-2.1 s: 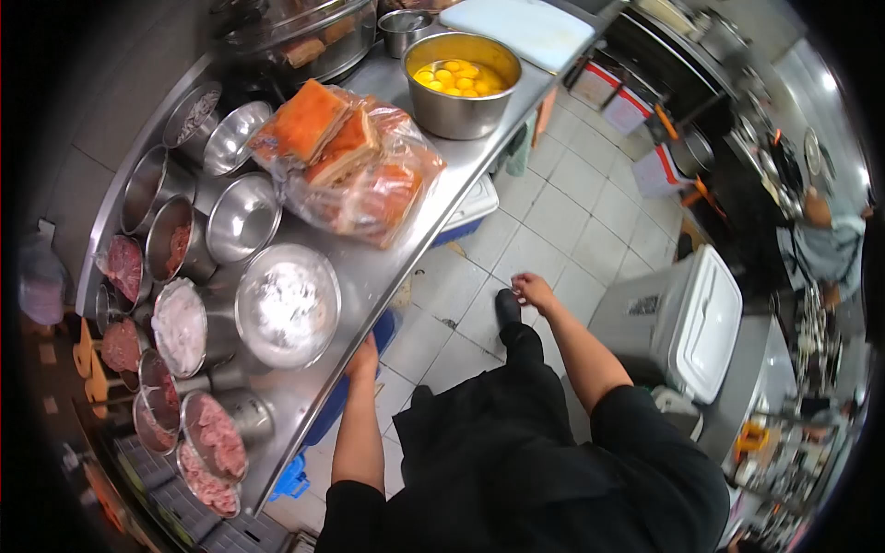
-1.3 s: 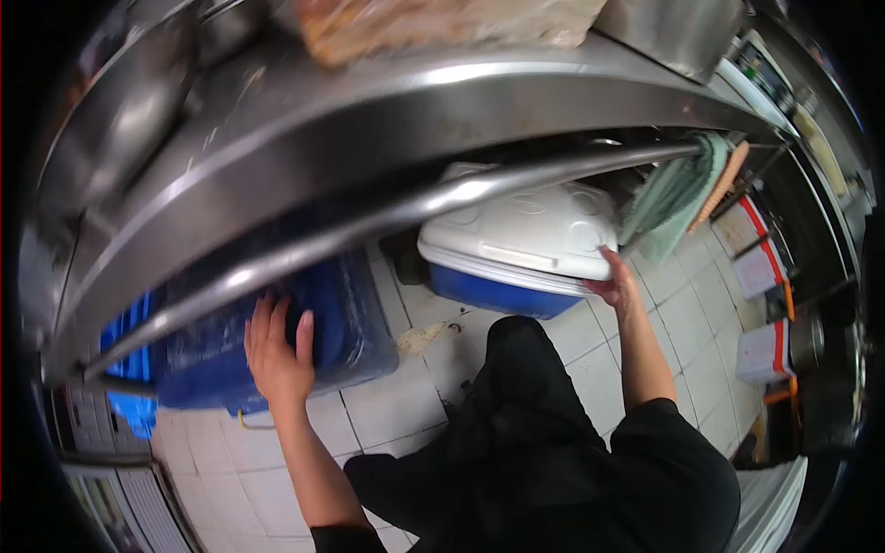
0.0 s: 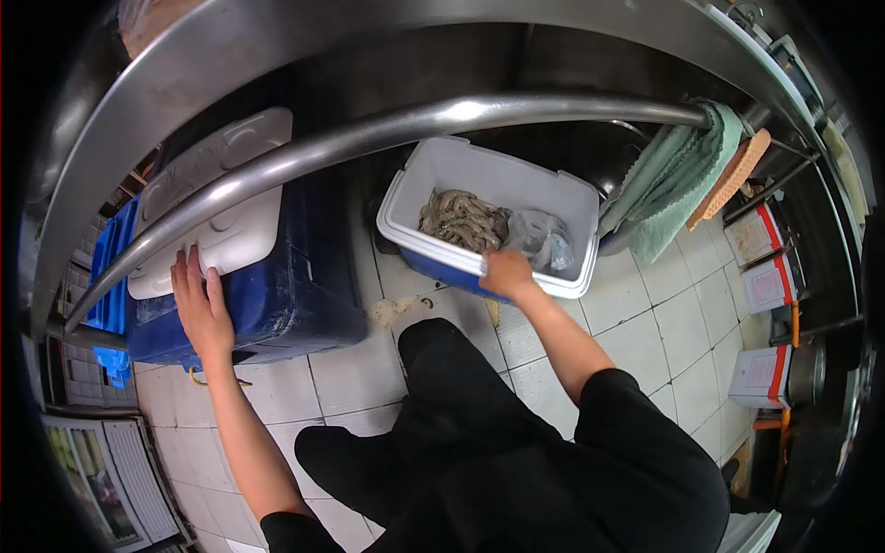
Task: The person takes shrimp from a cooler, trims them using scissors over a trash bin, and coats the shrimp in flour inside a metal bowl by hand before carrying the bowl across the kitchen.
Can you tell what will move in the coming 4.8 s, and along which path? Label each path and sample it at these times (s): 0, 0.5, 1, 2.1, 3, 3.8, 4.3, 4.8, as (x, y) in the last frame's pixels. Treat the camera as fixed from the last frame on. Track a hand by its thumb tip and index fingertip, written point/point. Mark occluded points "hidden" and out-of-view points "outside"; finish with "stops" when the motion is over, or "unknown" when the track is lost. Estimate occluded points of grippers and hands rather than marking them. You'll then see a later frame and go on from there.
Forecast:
small blue and white cooler: (488, 221) (483, 276) stops
clear plastic bag of ice: (539, 242) (539, 242) (520, 301) (524, 296) (509, 249) (522, 307) (522, 308) (510, 307)
right hand: (487, 280)/(489, 262) (481, 355)/(488, 330) (519, 288)/(522, 268) (543, 277)/(542, 285) (541, 210)/(537, 213) (551, 335)/(544, 335) (543, 337)/(542, 338) (447, 254)/(443, 238)

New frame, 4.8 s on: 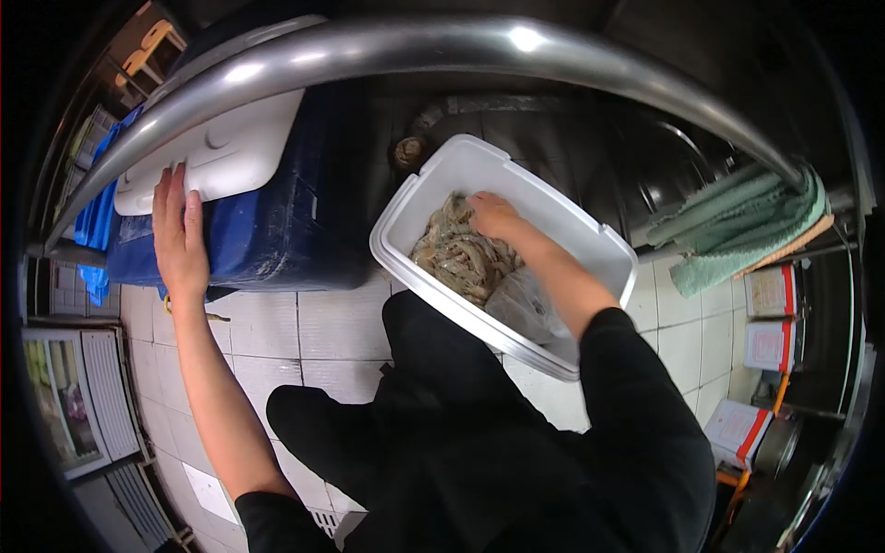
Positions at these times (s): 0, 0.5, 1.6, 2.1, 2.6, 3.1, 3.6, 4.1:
right hand: (472, 220)/(471, 200) (464, 254)/(466, 231) (506, 222)/(509, 217) (561, 350)/(565, 344) (557, 245)/(554, 230) (558, 349)/(561, 343) (539, 340)/(540, 335) (540, 341)/(538, 334)

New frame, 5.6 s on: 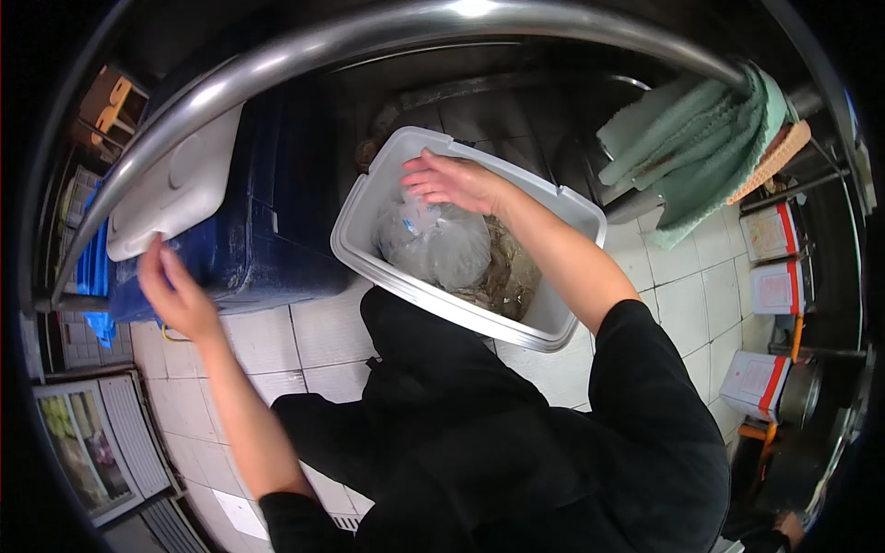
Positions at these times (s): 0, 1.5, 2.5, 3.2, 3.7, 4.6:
left hand: (183, 246)/(171, 230) (414, 232)/(407, 236) (406, 243)/(387, 238) (401, 241)/(389, 235) (394, 232)/(385, 226) (403, 226)/(389, 233)
right hand: (427, 152)/(407, 172) (483, 238)/(486, 230) (485, 281)/(493, 273) (479, 235)/(486, 234) (479, 223)/(483, 226) (469, 272)/(471, 256)

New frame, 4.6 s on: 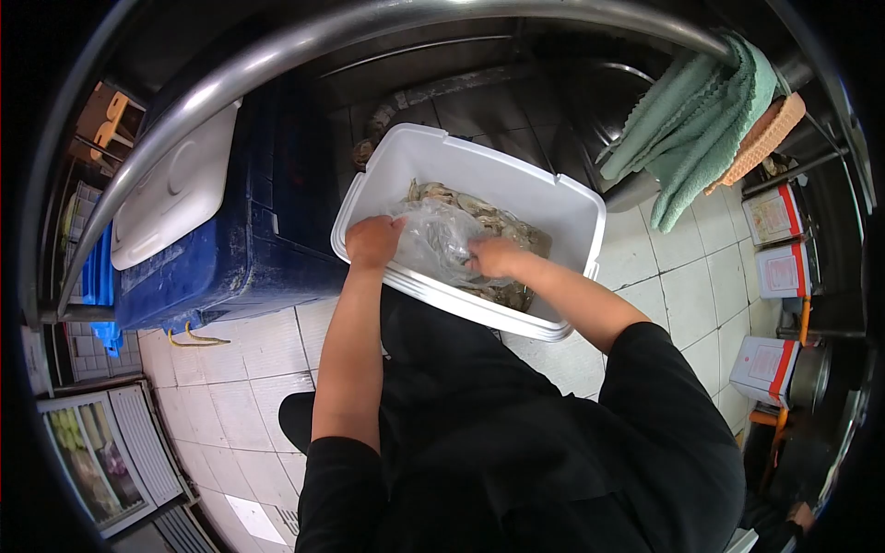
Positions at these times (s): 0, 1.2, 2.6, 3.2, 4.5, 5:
clear plastic bag of ice: (437, 241) (451, 243) (505, 240) (507, 232) (515, 248) (508, 250)
left hand: (401, 221)/(389, 229) (406, 227)/(392, 223) (370, 212)/(375, 211) (374, 222)/(376, 214) (383, 223)/(382, 217) (383, 224)/(382, 220)
right hand: (470, 265)/(472, 249) (480, 226)/(484, 225) (540, 212)/(529, 207) (560, 207)/(553, 197) (543, 223)/(547, 225) (529, 240)/(524, 232)

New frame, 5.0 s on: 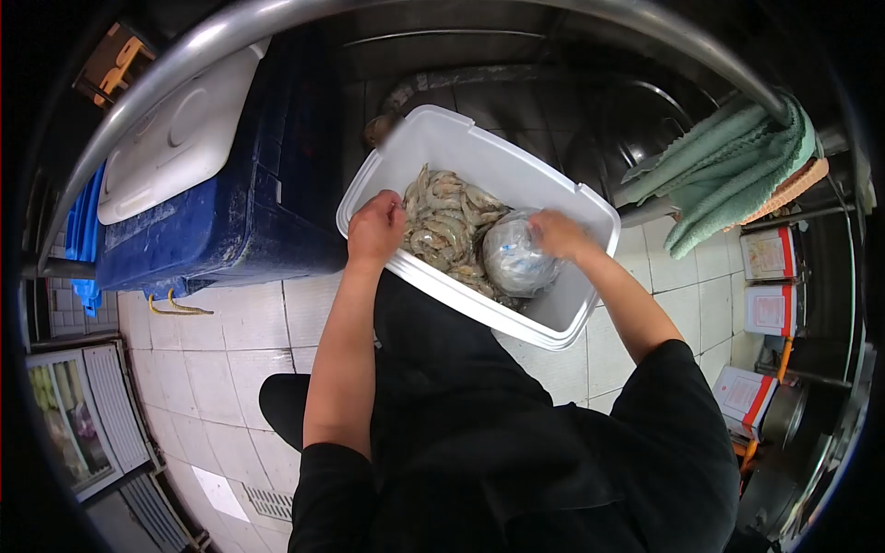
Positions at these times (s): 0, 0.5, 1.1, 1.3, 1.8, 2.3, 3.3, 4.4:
right hand: (540, 245)/(535, 236) (473, 239)/(472, 237) (448, 240)/(447, 223) (449, 225)/(450, 215) (444, 195)/(442, 188) (439, 216)/(435, 205) (449, 232)/(450, 227) (427, 215)/(439, 205)

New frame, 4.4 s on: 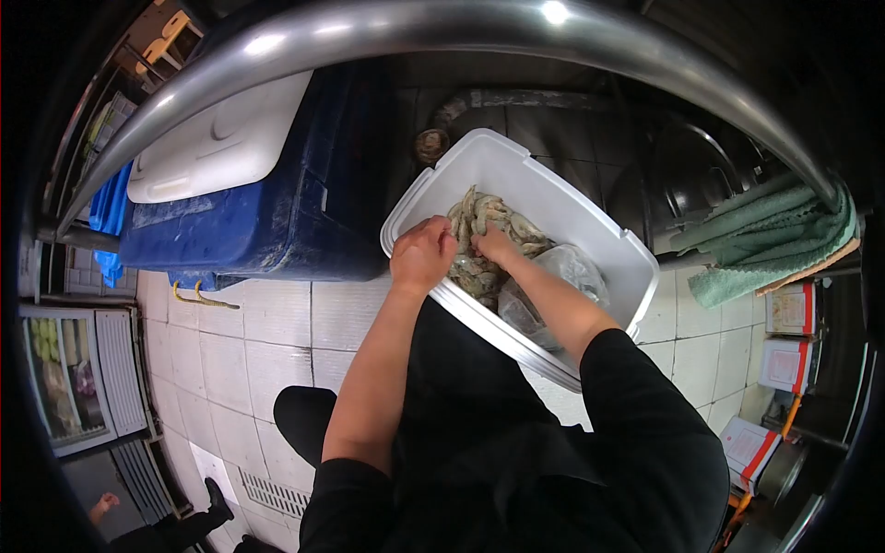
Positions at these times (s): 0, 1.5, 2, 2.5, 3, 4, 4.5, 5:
handful of raw shrimp: (480, 228) (519, 221) (486, 237) (427, 206) (424, 207) (428, 208) (421, 208) (430, 241)
left hand: (449, 236)/(445, 229) (469, 239)/(469, 237) (501, 229)/(496, 231) (434, 218)/(428, 201) (436, 222)/(425, 202) (437, 222)/(429, 204) (436, 218)/(427, 204) (421, 219)/(428, 195)
right hand: (470, 239)/(482, 229) (524, 232)/(527, 206) (500, 275)/(499, 243) (505, 227)/(503, 208) (493, 229)/(492, 212) (528, 228)/(521, 225) (575, 241)/(569, 233) (608, 346)/(606, 333)

